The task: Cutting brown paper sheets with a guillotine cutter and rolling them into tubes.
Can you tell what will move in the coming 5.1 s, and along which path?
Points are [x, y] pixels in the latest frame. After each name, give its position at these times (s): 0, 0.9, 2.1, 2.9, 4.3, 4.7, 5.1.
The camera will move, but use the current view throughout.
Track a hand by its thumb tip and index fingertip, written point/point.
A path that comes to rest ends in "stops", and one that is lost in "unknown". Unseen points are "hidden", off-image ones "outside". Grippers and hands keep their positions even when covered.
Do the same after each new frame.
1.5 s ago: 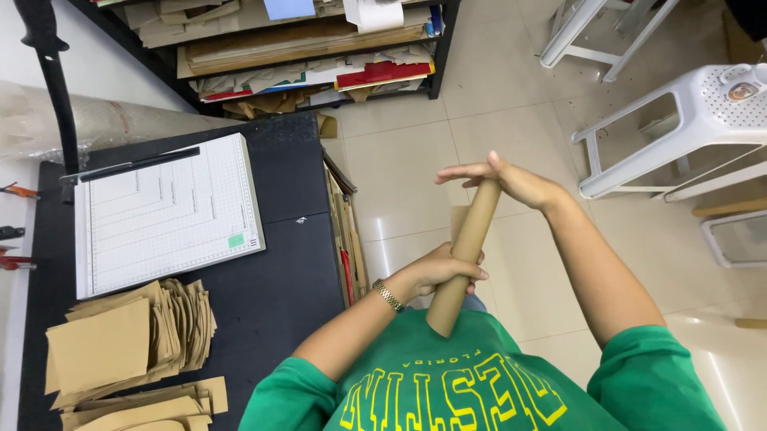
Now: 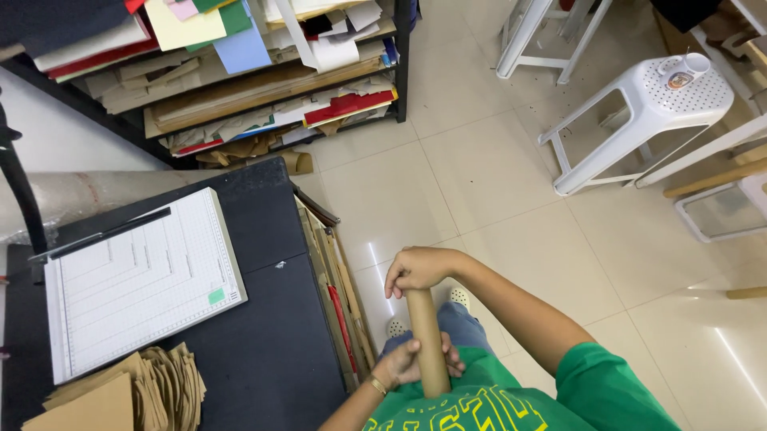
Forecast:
brown paper sheet: [425, 335] [425, 295] [485, 225] [355, 94] [183, 198] [113, 210] [73, 238]
black guillotine blade arm: [14, 174] [14, 174] [14, 174] [14, 174] outside outside outside
left hand: [421, 343]/[445, 345] [421, 318]/[414, 304] [456, 235]/[452, 251] [318, 170]/[300, 159] [229, 215]/[204, 218] [159, 226]/[139, 230] [115, 236]/[94, 243]
right hand: [401, 283]/[390, 300] [426, 271]/[419, 249] [481, 214]/[470, 188] [447, 142]/[438, 141] outside outside outside

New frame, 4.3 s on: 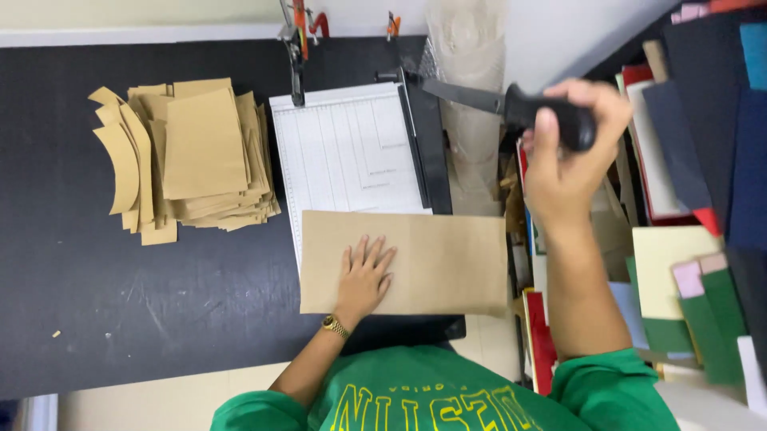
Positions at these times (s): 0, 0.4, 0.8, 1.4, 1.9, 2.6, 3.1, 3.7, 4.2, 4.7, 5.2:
brown paper sheet: [404, 263] [407, 186] [389, 135] [390, 129] [393, 128] [364, 118] [364, 118] [364, 118] [364, 118] [347, 154] [363, 210]
square brown paper piece: hidden hidden hidden hidden hidden [440, 130] [441, 133] [445, 82] [366, 166] [369, 158] [386, 229]
black guillotine blade arm: [503, 104] [517, 11] [503, 71] [504, 100] [479, 185] [442, 217] [439, 219] [479, 198] [495, 121] [506, 91] [508, 101]
left hand: [392, 275]/[395, 247] [398, 197]/[400, 174] [400, 146]/[398, 123] [399, 142]/[397, 118] [401, 135]/[398, 114] [465, 177]/[462, 144] [467, 193]/[460, 155] [391, 111]/[396, 126] [330, 173]/[327, 157] [330, 183]/[334, 146] [356, 227]/[346, 204]
right hand: [548, 112]/[577, 99] outside [556, 106]/[559, 103] [540, 148]/[539, 132] [503, 268]/[506, 228] [450, 313]/[458, 277] [448, 308]/[457, 274] [498, 275]/[504, 249] [558, 167]/[568, 141] [577, 105]/[586, 75] [477, 213]/[500, 199]

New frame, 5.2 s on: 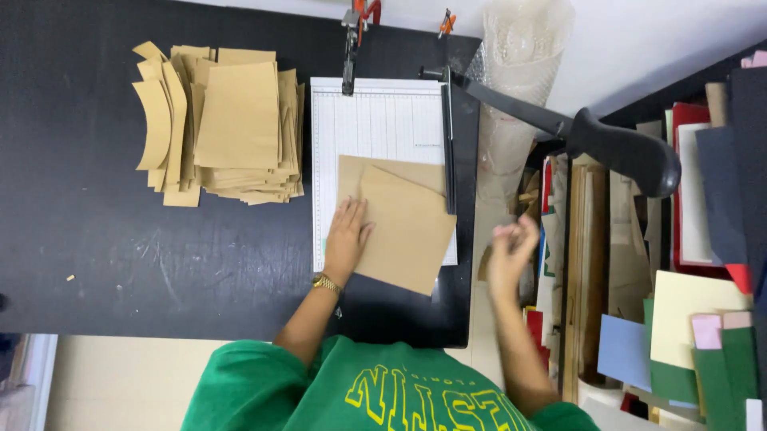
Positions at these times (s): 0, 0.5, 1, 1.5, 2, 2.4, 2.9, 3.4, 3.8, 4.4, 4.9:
brown paper sheet: [383, 210] [388, 224] [409, 261] [407, 261] [432, 230] [434, 215] [450, 161] [444, 143] [444, 140] [441, 129] [441, 129]
black guillotine blade arm: [557, 125] [557, 125] [557, 125] [557, 125] [557, 125] [557, 125] [557, 125] [557, 125] [557, 125] [557, 125] [533, 173]
left hand: [371, 224]/[365, 199] [358, 242]/[347, 219] [371, 266]/[369, 239] [369, 264]/[373, 238] [396, 232]/[397, 208] [400, 216]/[402, 192] [429, 158]/[433, 135] [432, 140]/[439, 115] [434, 135]/[439, 112] stops
right hand: [499, 230]/[524, 220] [438, 267]/[459, 251] [446, 283]/[451, 275] [457, 274]/[450, 281] [482, 243]/[479, 247] [482, 227]/[477, 239] [496, 171]/[495, 184] [491, 150]/[491, 163] [496, 148]/[495, 162] [701, 86]/[667, 83] [561, 218]/[579, 229]

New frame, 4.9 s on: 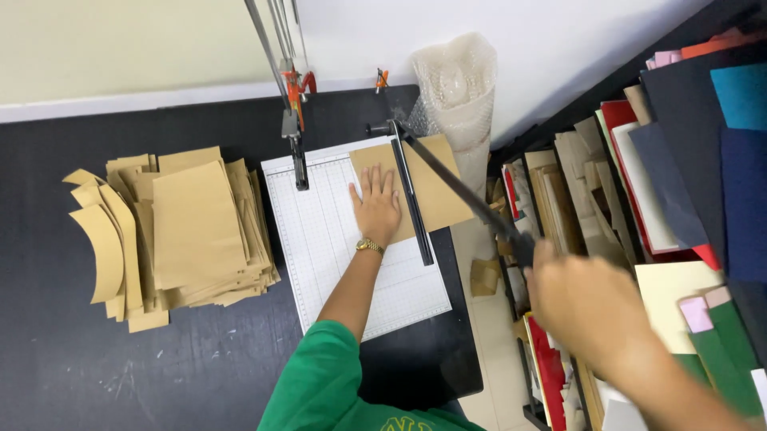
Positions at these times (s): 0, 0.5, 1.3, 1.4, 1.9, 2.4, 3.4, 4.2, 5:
brown paper sheet: [411, 190] [411, 190] [411, 190] [411, 190] [411, 190] [411, 190] [411, 190] [373, 192] [319, 311]
narrow brown paper strips: hidden hidden [429, 175] [429, 179] [512, 239] [262, 399] [270, 357] [254, 384] hidden
black guillotine blade arm: [494, 220] [445, 259] [437, 267] [437, 267] [482, 290] [495, 231] [508, 165] [501, 159] [501, 159]
left hand: [397, 190]/[392, 166] [390, 184]/[390, 168] [467, 194]/[465, 189] [470, 187]/[466, 183] [474, 217]/[489, 225] [239, 398]/[218, 395] [246, 352]/[233, 342] [229, 360]/[233, 331] [305, 301]/[285, 285]
right hand: [533, 267]/[551, 271] [469, 335]/[477, 315] [460, 332]/[468, 317] [458, 328]/[466, 313] [517, 347]/[509, 340] [540, 317]/[583, 306] [610, 190]/[631, 173] [351, 208]/[365, 181] [341, 301]/[344, 275]

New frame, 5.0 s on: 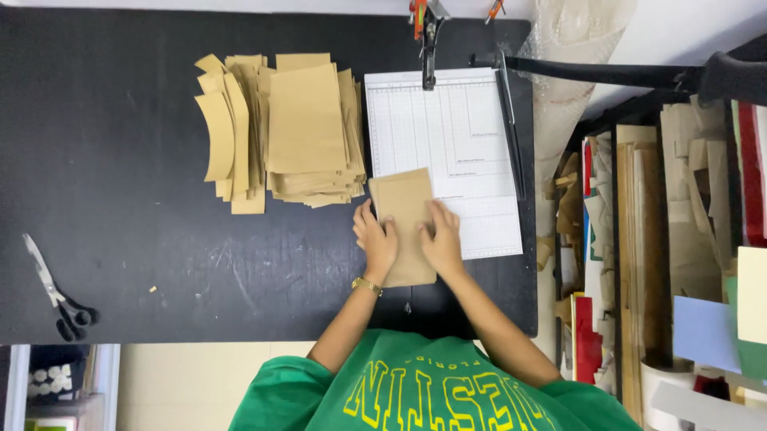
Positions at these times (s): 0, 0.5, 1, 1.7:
brown paper sheet: [405, 227] [383, 246] [410, 224] [366, 193]
left hand: [387, 220]/[370, 203] [365, 247]/[357, 238] [356, 234]/[328, 217] [334, 226]/[312, 206]
right hand: [421, 226]/[428, 203] [422, 256]/[437, 226] [441, 236]/[443, 228] [413, 172]/[414, 158]

